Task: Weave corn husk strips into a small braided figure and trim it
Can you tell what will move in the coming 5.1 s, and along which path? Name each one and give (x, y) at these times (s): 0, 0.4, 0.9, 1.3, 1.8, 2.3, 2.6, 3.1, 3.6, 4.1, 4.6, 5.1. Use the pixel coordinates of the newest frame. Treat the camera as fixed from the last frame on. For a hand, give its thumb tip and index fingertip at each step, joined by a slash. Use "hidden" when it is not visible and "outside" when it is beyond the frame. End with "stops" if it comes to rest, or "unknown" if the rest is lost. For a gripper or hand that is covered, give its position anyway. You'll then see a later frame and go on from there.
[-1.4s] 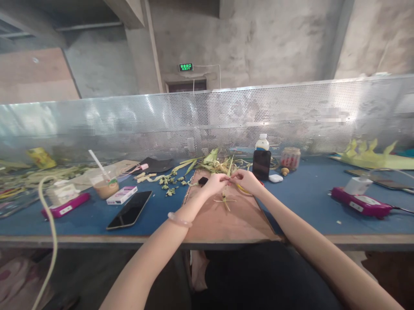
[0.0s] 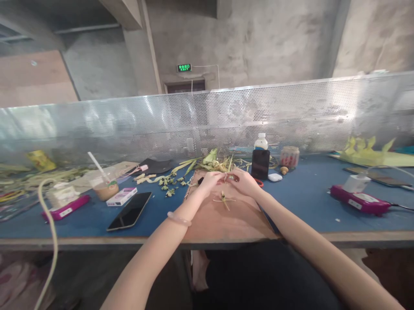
scissors with yellow and red handles: (259, 183) (259, 183) (259, 183) (259, 183) (240, 183) (238, 174) (238, 169) (242, 165) (236, 166) (235, 167) (234, 169) (238, 170)
small braided corn husk piece: (226, 175) (227, 175) (227, 174) (227, 174) (226, 173) (223, 171) (219, 170) (226, 171) (229, 172) (229, 174) (229, 175) (231, 178)
left hand: (226, 175)/(229, 175) (228, 176)/(230, 177) (226, 175)/(228, 178) (225, 174)/(227, 178) (225, 174)/(226, 177) (222, 170)/(224, 170) (217, 168)/(219, 167) (224, 171)/(226, 170) (227, 174)/(229, 174) (227, 174)/(230, 174) (227, 176)/(230, 176) (229, 179)/(231, 180)
right hand: (228, 179)/(227, 178) (231, 178)/(230, 181) (230, 180)/(229, 183) (229, 177)/(230, 179) (242, 186)/(248, 184) (242, 180)/(249, 176) (240, 173)/(247, 168) (235, 168)/(239, 168) (229, 172)/(235, 169) (229, 175)/(234, 168) (228, 177)/(234, 171) (232, 182)/(235, 175)

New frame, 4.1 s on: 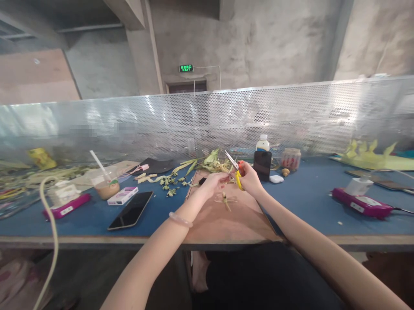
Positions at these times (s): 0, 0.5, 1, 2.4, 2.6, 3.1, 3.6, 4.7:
scissors with yellow and red handles: (237, 168) (237, 169) (241, 171) (235, 176) (234, 175) (232, 176) stops
small braided corn husk piece: (232, 175) (231, 175) (233, 179) (219, 163) (218, 161) (216, 162) stops
left hand: (229, 175)/(232, 175) (229, 176)/(232, 177) (231, 180)/(233, 181) (215, 164)/(216, 165) stops
right hand: (231, 175)/(236, 169) (231, 177)/(236, 172) (234, 182)/(237, 176) (235, 182)/(237, 174) (235, 181)/(237, 175) (232, 182)/(236, 176) stops

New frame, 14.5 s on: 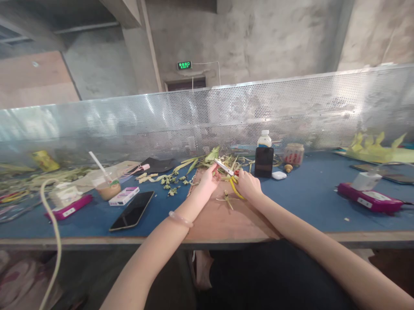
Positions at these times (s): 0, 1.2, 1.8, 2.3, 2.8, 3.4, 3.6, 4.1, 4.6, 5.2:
scissors with yellow and red handles: (232, 175) (234, 174) (235, 173) (234, 172) (241, 167) (243, 178) (245, 181) (262, 183) stops
small braided corn husk piece: (217, 162) (217, 164) (218, 164) (218, 163) (220, 160) (222, 165) (222, 166) (228, 171) stops
left hand: (217, 164)/(216, 164) (217, 164)/(217, 164) (219, 165)/(218, 164) (218, 164)/(218, 164) (217, 162)/(217, 164) (222, 167)/(222, 168) (222, 167)/(221, 169) (228, 170)/(227, 172) stops
right hand: (233, 179)/(239, 176) (233, 179)/(239, 172) (234, 179)/(240, 173) (235, 178)/(240, 172) (239, 172)/(244, 167) (245, 177)/(251, 181) (248, 174)/(253, 176) (233, 179)/(228, 171) stops

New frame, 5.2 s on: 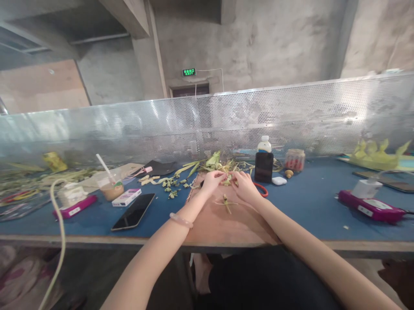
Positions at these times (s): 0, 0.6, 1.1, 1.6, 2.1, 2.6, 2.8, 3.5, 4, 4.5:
left hand: (227, 176)/(228, 176) (227, 177)/(228, 176) (229, 178)/(230, 176) (232, 180)/(234, 180) (232, 182)/(235, 181) (232, 181)/(235, 180) (233, 180)/(234, 179) (233, 179)/(234, 179) (233, 181)/(236, 180) (235, 182)/(238, 181)
right hand: (232, 181)/(227, 175) (234, 181)/(229, 178) (234, 183)/(231, 179) (234, 178)/(232, 181) (236, 178)/(235, 180) (235, 177)/(235, 179) (235, 175)/(236, 178) (235, 174)/(236, 178) (234, 176)/(235, 179) (236, 175)/(237, 176)

